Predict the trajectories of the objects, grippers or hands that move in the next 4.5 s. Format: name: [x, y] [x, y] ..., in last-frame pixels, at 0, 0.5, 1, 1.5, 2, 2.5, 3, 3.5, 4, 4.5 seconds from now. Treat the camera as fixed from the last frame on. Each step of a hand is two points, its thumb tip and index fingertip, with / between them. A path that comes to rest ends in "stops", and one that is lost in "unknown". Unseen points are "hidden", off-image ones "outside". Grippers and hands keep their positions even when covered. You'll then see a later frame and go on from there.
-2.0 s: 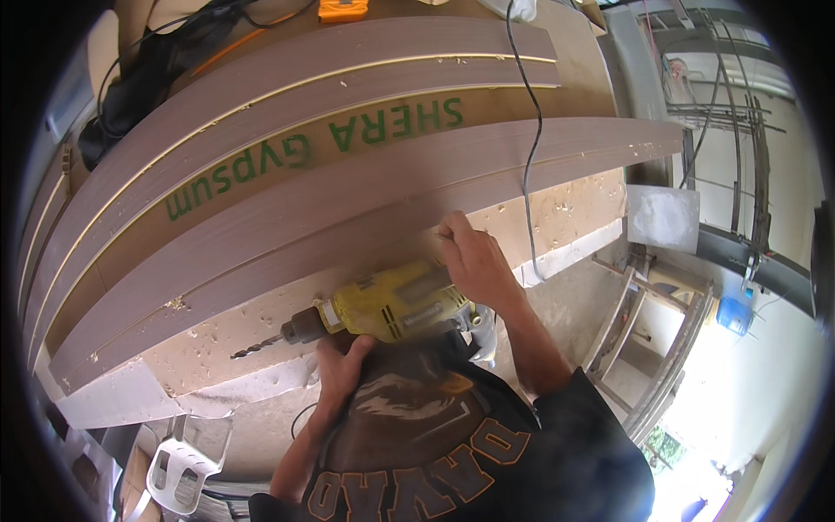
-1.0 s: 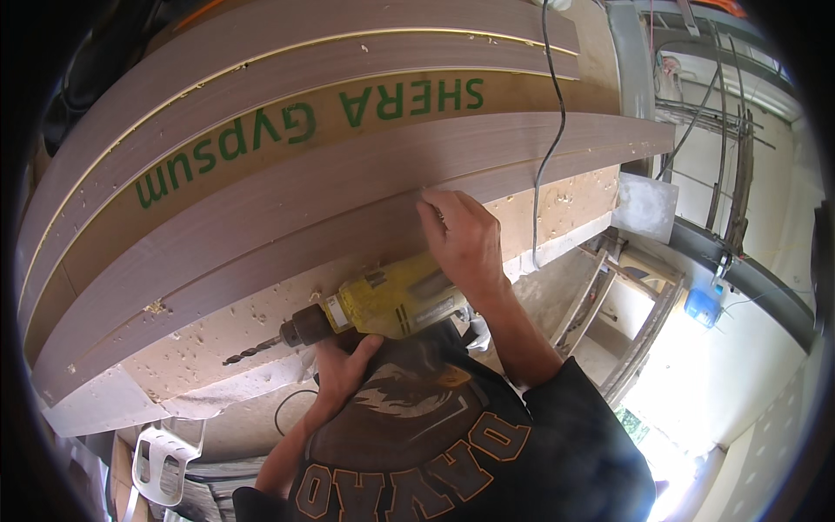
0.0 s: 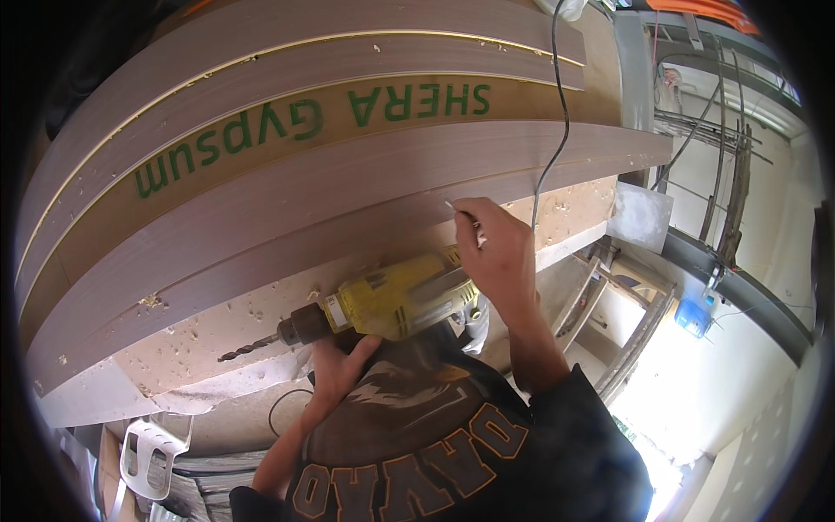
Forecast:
small metal pin: [451, 205] [437, 217] [438, 199] [433, 191] [431, 192] [437, 193] [431, 191] [437, 192] [429, 193] [437, 190]
left hand: [374, 337]/[352, 309] [371, 336]/[349, 307] [363, 333]/[348, 311] [363, 334]/[346, 309] [364, 332]/[345, 308] [362, 324]/[346, 303] stops
right hand: [462, 214]/[458, 199] [450, 214]/[449, 203] [448, 201]/[450, 195] [440, 198]/[442, 196] [436, 197]/[439, 191] [443, 193]/[448, 188] [438, 192]/[440, 190] [446, 191]/[445, 184] [439, 202]/[432, 199] [452, 187]/[452, 184]

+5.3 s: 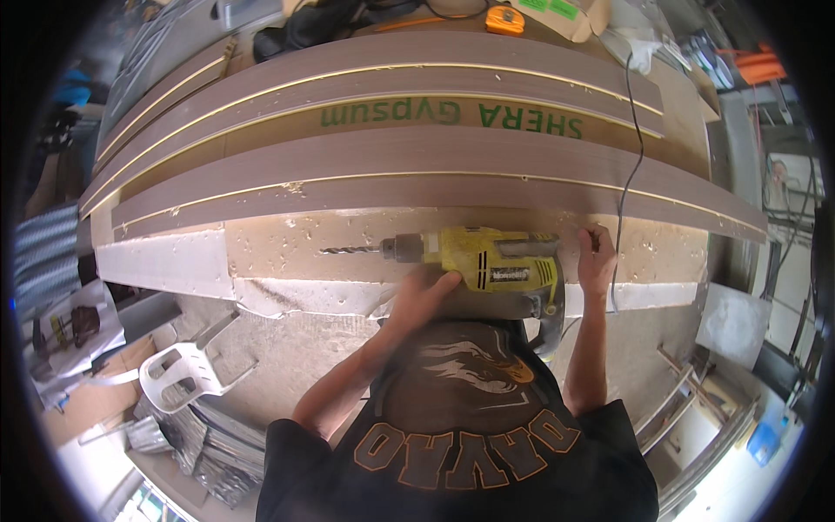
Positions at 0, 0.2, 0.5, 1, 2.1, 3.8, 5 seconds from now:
yellow corded electric drill: [480, 258] [483, 258] [478, 263] [472, 255] [490, 284] [532, 354] [511, 328]
long brown grooved plank: [459, 167] [459, 167] [459, 167] [514, 167] [464, 172] [453, 165] [453, 165]
small metal pin: [586, 230] [580, 230] [569, 229] stops
left hand: [454, 274]/[449, 268] [449, 269]/[451, 264] [335, 249]/[322, 228] [376, 182]/[387, 127] [289, 155]/[278, 141] [471, 362]/[514, 319] [437, 296]/[512, 263]
right hand: [583, 233]/[585, 228] [570, 232]/[575, 224] [538, 296]/[556, 262] [534, 289]/[541, 266] [553, 307]/[559, 286] [520, 504]/[591, 433] [536, 497]/[560, 468]

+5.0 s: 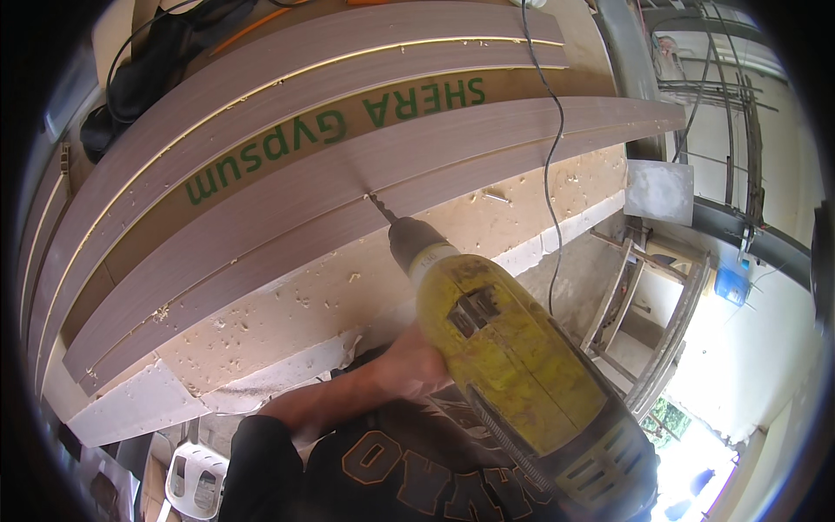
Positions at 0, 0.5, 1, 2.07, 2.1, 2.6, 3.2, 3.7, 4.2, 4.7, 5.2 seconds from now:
yellow corded electric drill: [502, 355] [516, 341] [511, 343] [506, 349] [507, 349] [510, 348] [505, 346] [506, 353] [504, 348] stops
left hand: [433, 376]/[481, 300] [432, 350]/[513, 289] [430, 367]/[516, 286] [416, 378]/[507, 296] [416, 378]/[507, 296] [423, 378]/[508, 294] [414, 376]/[508, 296] unknown
right hand: [579, 463]/[585, 433] [636, 424]/[643, 390] [649, 425]/[660, 387] [654, 429]/[655, 401] [655, 426]/[653, 401] [659, 418]/[652, 396] [644, 420]/[651, 397] [634, 424]/[652, 395] [632, 419]/[640, 404] [635, 417]/[645, 402] [635, 422]/[650, 396]

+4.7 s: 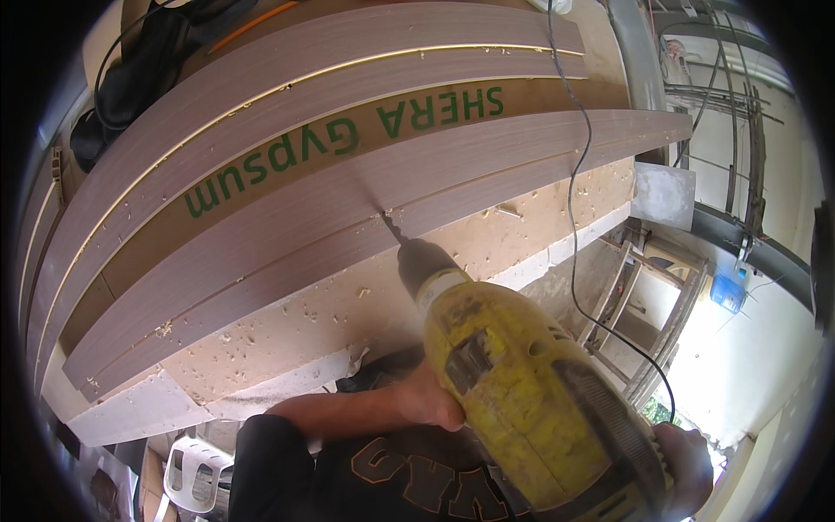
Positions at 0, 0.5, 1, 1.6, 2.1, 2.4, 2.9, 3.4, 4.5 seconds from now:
yellow corded electric drill: [519, 381] [520, 381] [518, 383] [520, 379] [518, 381] [518, 381] [520, 375] [498, 416] [361, 320]
small metal pin: [509, 211] [509, 211] [509, 211] [509, 211] [509, 211] [509, 211] [509, 211] [509, 211] [470, 223]
right hand: [633, 447]/[642, 432] [633, 453]/[648, 429] [633, 451]/[640, 431] [650, 448]/[644, 424] [649, 447]/[642, 436] [647, 445]/[643, 434] [635, 456]/[648, 424] [585, 447]/[601, 394] [454, 231]/[448, 212]

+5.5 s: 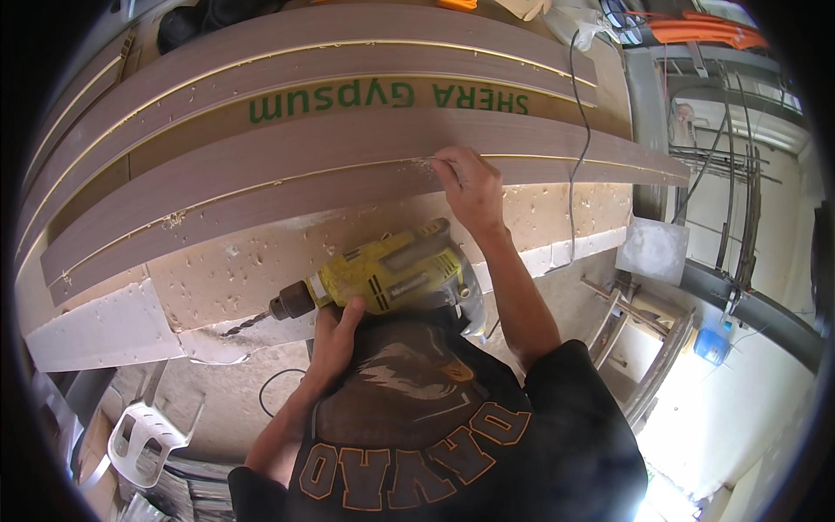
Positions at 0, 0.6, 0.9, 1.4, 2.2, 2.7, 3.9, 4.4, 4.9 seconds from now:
small metal pin: [453, 171] [448, 169] [492, 171] hidden hidden [470, 196] hidden hidden [435, 180]
left hand: [358, 297]/[354, 287] [358, 298]/[353, 287] [354, 294]/[351, 286] [342, 293]/[339, 285] [345, 298]/[341, 294] [334, 291]/[329, 276] [336, 286]/[354, 296] [340, 289]/[353, 296] [328, 281]/[341, 287]
right hand: [437, 161]/[441, 155] [435, 158]/[439, 152] [470, 171]/[466, 154] [439, 200]/[419, 165] [453, 206]/[439, 165] [464, 198]/[465, 180] [437, 173]/[437, 175] [433, 173]/[434, 179] [449, 182]/[441, 170]

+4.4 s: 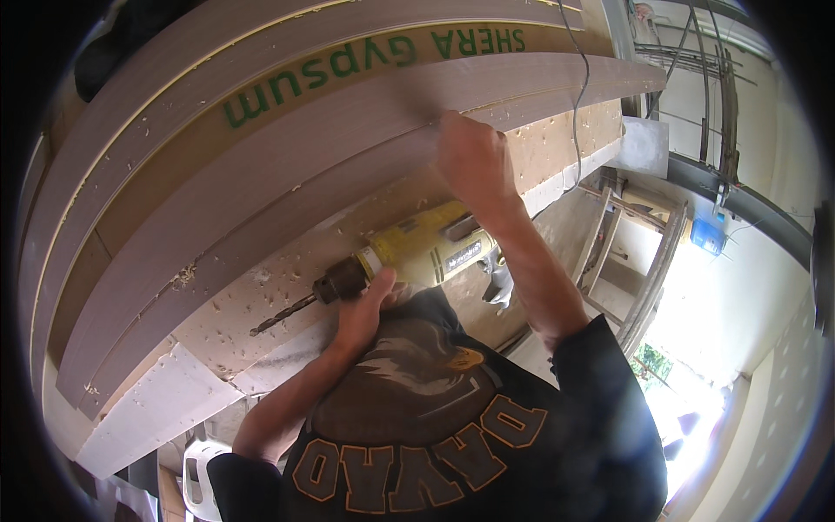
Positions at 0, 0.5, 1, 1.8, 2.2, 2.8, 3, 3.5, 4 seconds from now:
yellow corded electric drill: [420, 245] [408, 246] [395, 247] [390, 254] [389, 256] [392, 257] [391, 255] [390, 245] [404, 236]
small metal pin: hidden [448, 132] [424, 162] [436, 150] [433, 119] [436, 119] [442, 140] [459, 152] [490, 125]
left hand: [379, 267]/[387, 266] [365, 264]/[372, 261] [352, 265]/[360, 260] [347, 276]/[348, 259] [346, 276]/[342, 260] [347, 275]/[351, 262] [352, 274]/[349, 258] [339, 265]/[353, 256] [364, 258]/[369, 244]
right hand: [452, 127]/[453, 134] [467, 133]/[454, 120] [454, 152]/[434, 130] [463, 152]/[453, 138] [455, 125]/[459, 121] [454, 128]/[460, 125] [468, 137]/[467, 131] [475, 153]/[476, 146] [469, 241]/[466, 198]

